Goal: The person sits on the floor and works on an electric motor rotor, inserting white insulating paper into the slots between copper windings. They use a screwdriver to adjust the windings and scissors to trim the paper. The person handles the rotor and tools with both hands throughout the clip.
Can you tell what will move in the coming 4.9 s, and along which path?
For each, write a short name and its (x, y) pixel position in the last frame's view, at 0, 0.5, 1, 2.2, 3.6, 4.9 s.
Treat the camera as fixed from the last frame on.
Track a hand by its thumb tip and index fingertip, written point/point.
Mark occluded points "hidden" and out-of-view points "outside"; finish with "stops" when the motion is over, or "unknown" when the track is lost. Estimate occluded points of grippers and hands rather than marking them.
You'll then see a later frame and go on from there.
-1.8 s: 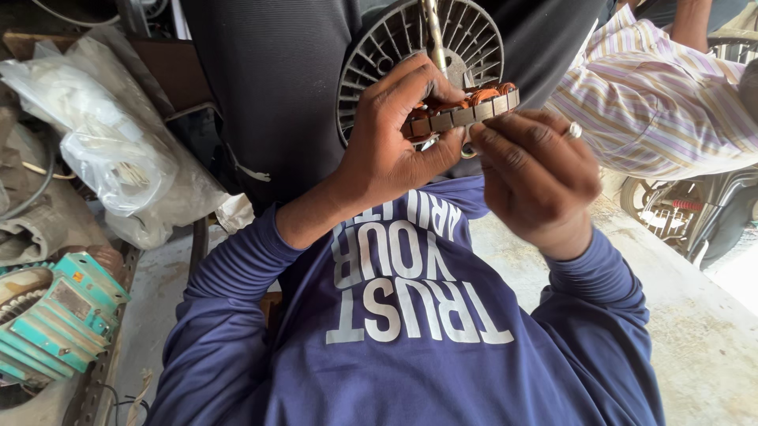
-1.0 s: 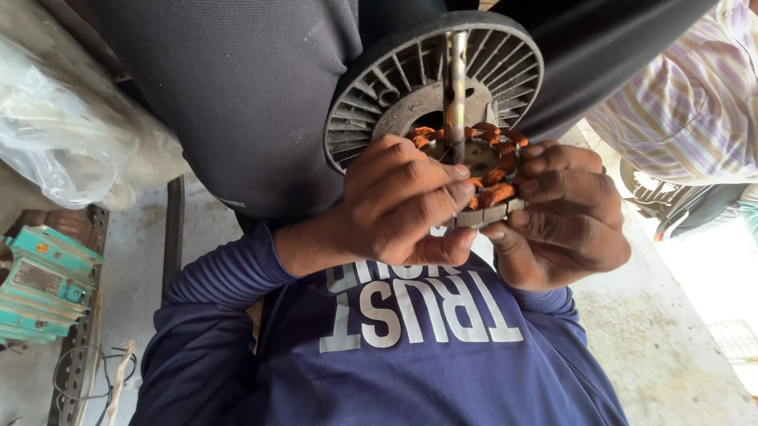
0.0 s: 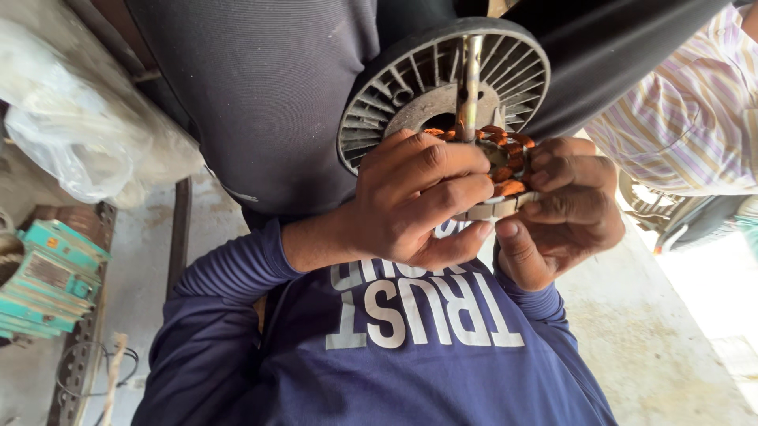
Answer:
motor rotor with copper windings and steel shaft: (480, 173) (482, 188) (486, 200) (483, 209) (458, 266) (509, 210)
small white insulating paper piece: (494, 204) (491, 200) (492, 205) hidden hidden (528, 232)
left hand: (493, 225)/(487, 185) (506, 226)/(509, 190) (497, 226)/(493, 200) (488, 196)/(502, 188) (463, 266)/(459, 299) (496, 238)/(495, 225)
right hand: (502, 223)/(530, 210) (514, 192)/(541, 193) (507, 201)/(538, 200) (500, 209)/(528, 234) (498, 277)/(503, 279) (537, 224)/(542, 234)

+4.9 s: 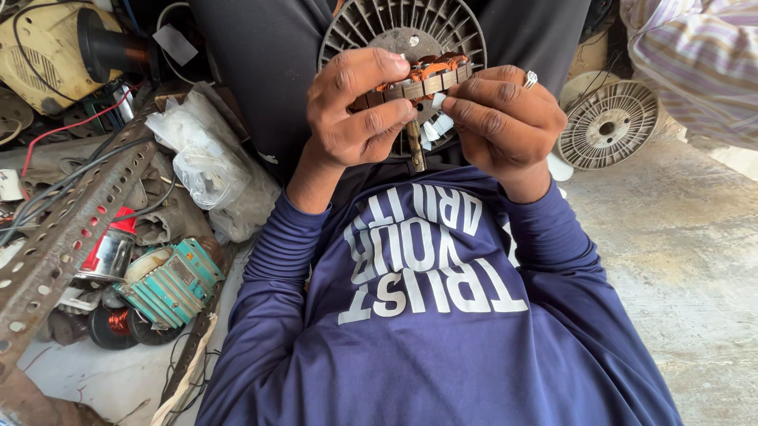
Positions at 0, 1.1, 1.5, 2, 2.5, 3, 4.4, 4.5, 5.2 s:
motor rotor with copper windings and steel shaft: (412, 83) (415, 71) (413, 75) (408, 78) (404, 71) (400, 67) (393, 70) (395, 72) (401, 69)
small white insulating paper piece: (438, 101) (422, 94) (420, 101) (418, 93) (416, 84) (414, 102) hidden hidden hidden
left hand: (419, 117)/(413, 104) (417, 100)/(418, 101) (419, 103)/(420, 100) (420, 106)/(414, 96) (415, 94)/(378, 17) (416, 109)/(383, 57) (424, 113)/(363, 37) (421, 114)/(370, 42) (418, 125)/(393, 106)
right hand: (450, 95)/(447, 97) (424, 89)/(425, 87) (435, 91)/(429, 92) (433, 97)/(425, 92) (430, 90)/(447, 74) (427, 113)/(462, 105) (425, 123)/(426, 95) (425, 123)/(425, 93) (448, 101)/(444, 57)

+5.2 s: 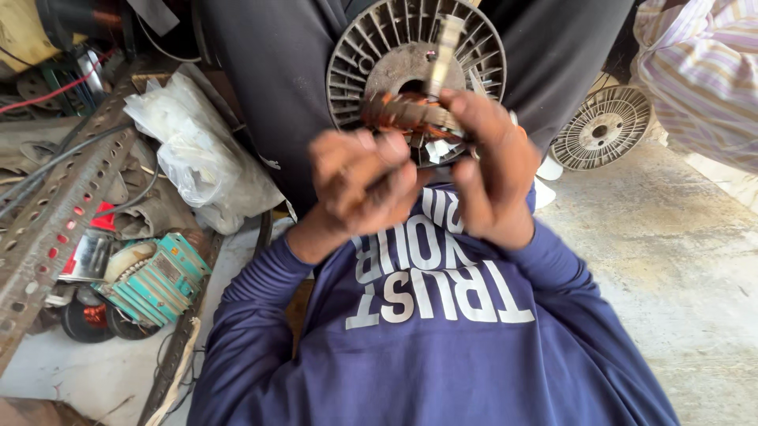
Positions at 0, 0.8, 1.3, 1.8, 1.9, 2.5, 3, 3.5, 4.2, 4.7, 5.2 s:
motor rotor with copper windings and steel shaft: (415, 116) (434, 125) (425, 115) (413, 114) (420, 111) (436, 121) (434, 122) (432, 123) (430, 121) (405, 115) (410, 117)
yellow-handled screwdriver: hidden hidden hidden hidden hidden (537, 161) (514, 179) (491, 184) (504, 150) (546, 137) (498, 129)
left hand: (426, 163)/(408, 168) (440, 158)/(404, 118) (430, 152)/(393, 115) (407, 147)/(383, 103) (410, 138)/(387, 97) (442, 149)/(421, 105) (443, 150)/(420, 109) (437, 154)/(419, 111) (433, 148)/(414, 109) (391, 157)/(367, 115) (422, 161)/(430, 152)
right hand: (464, 160)/(461, 104) (577, 17)/outside unknown

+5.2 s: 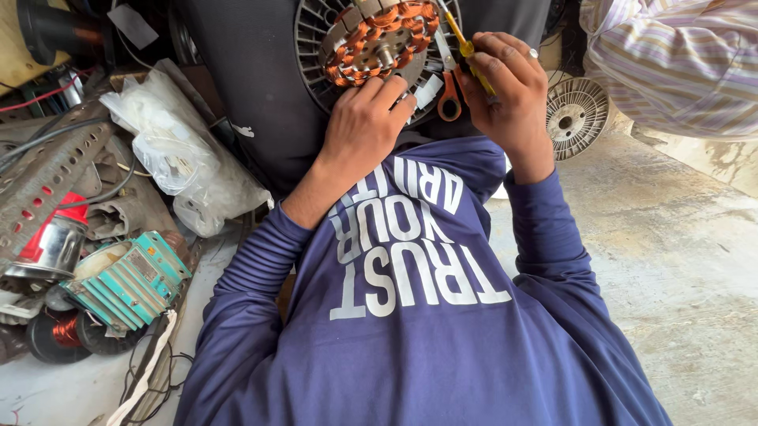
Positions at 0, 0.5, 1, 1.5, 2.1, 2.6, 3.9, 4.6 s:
orange-handled scissors: (450, 83) (453, 85) (458, 86) (454, 129) (440, 136) (414, 152) (421, 147) (426, 143)
left hand: (404, 108)/(410, 99) (397, 99)/(398, 88) (392, 105)/(389, 101) (389, 105)/(389, 99) (381, 111)/(372, 104) (386, 110)/(384, 100) (402, 107)/(402, 102) (403, 101)/(401, 77)
right hand: (465, 72)/(473, 57) (452, 109)/(464, 75) (459, 112)/(472, 95) (442, 165)/(453, 123) (420, 179)/(412, 136) (410, 190)/(401, 151) (406, 182)/(410, 139) (414, 174)/(424, 136)

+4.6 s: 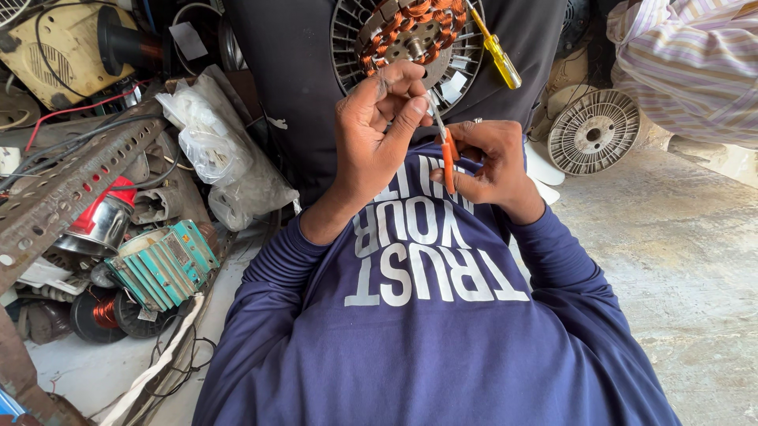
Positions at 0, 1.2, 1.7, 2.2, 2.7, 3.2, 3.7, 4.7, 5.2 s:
motor rotor with copper windings and steel shaft: (411, 35) (411, 35) (411, 35) (411, 35) (411, 35) (411, 35) (411, 35) (411, 35) (415, 55)
orange-handled scissors: (445, 144) (479, 90) (459, 94) stops
small white insulating paper piece: (428, 102) (419, 97) (421, 103) (430, 105) (436, 112) (436, 113) (441, 124) (435, 102) (437, 50)
left hand: (423, 99)/(421, 76) (421, 104)/(413, 86) (417, 100)/(407, 87) (426, 102)/(423, 103) (433, 102)/(433, 109) (434, 109)/(433, 114) (436, 116)/(430, 112) (432, 93)/(429, 97) (403, 68)/(391, 60)
right hand: (433, 173)/(443, 137) (458, 113)/(485, 91) (449, 114)/(452, 102) (441, 103)/(441, 101) (453, 112)/(445, 110) (448, 122)/(452, 114) (444, 123)/(449, 119) (446, 106)/(448, 101) (444, 39)/(445, 39)

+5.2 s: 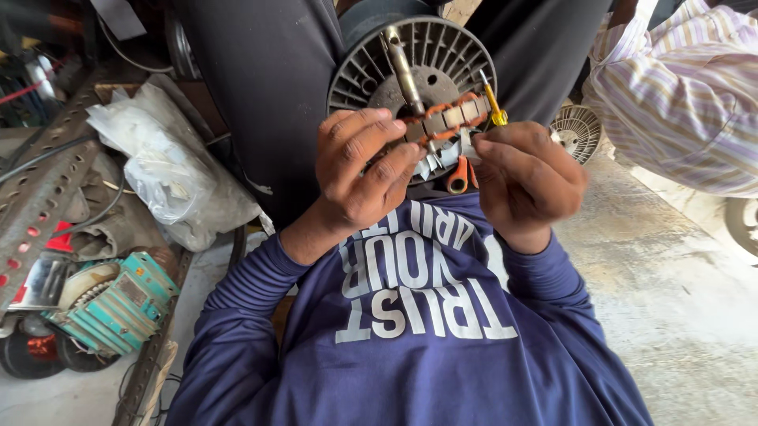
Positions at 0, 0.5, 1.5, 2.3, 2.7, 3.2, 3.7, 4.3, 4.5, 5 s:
motor rotor with copper windings and steel shaft: (434, 123) (444, 116) (443, 121) (439, 119) (423, 129) (421, 133) (415, 137) (435, 106) (437, 106) (440, 123)
small white insulating paper piece: (470, 149) (441, 137) (427, 143) (413, 153) (406, 159) (408, 159) (411, 160) (432, 133) (432, 134) (441, 148)
left hand: (424, 150)/(414, 146) (432, 153)/(429, 140) (435, 156)/(433, 144) (431, 157)/(433, 146) (407, 149)/(383, 84) (415, 148)/(373, 68) (243, 159)/(238, 151) (275, 178)/(276, 170) (395, 150)/(371, 104) (418, 155)/(408, 123)
right hand: (479, 138)/(482, 142) (444, 138)/(446, 137) (442, 141)/(434, 142) (435, 137)/(423, 140) (420, 154)/(404, 156) (425, 160)/(400, 156) (424, 163)/(415, 156) (436, 137)/(438, 135) (441, 141)/(437, 135) (466, 139)/(447, 138)

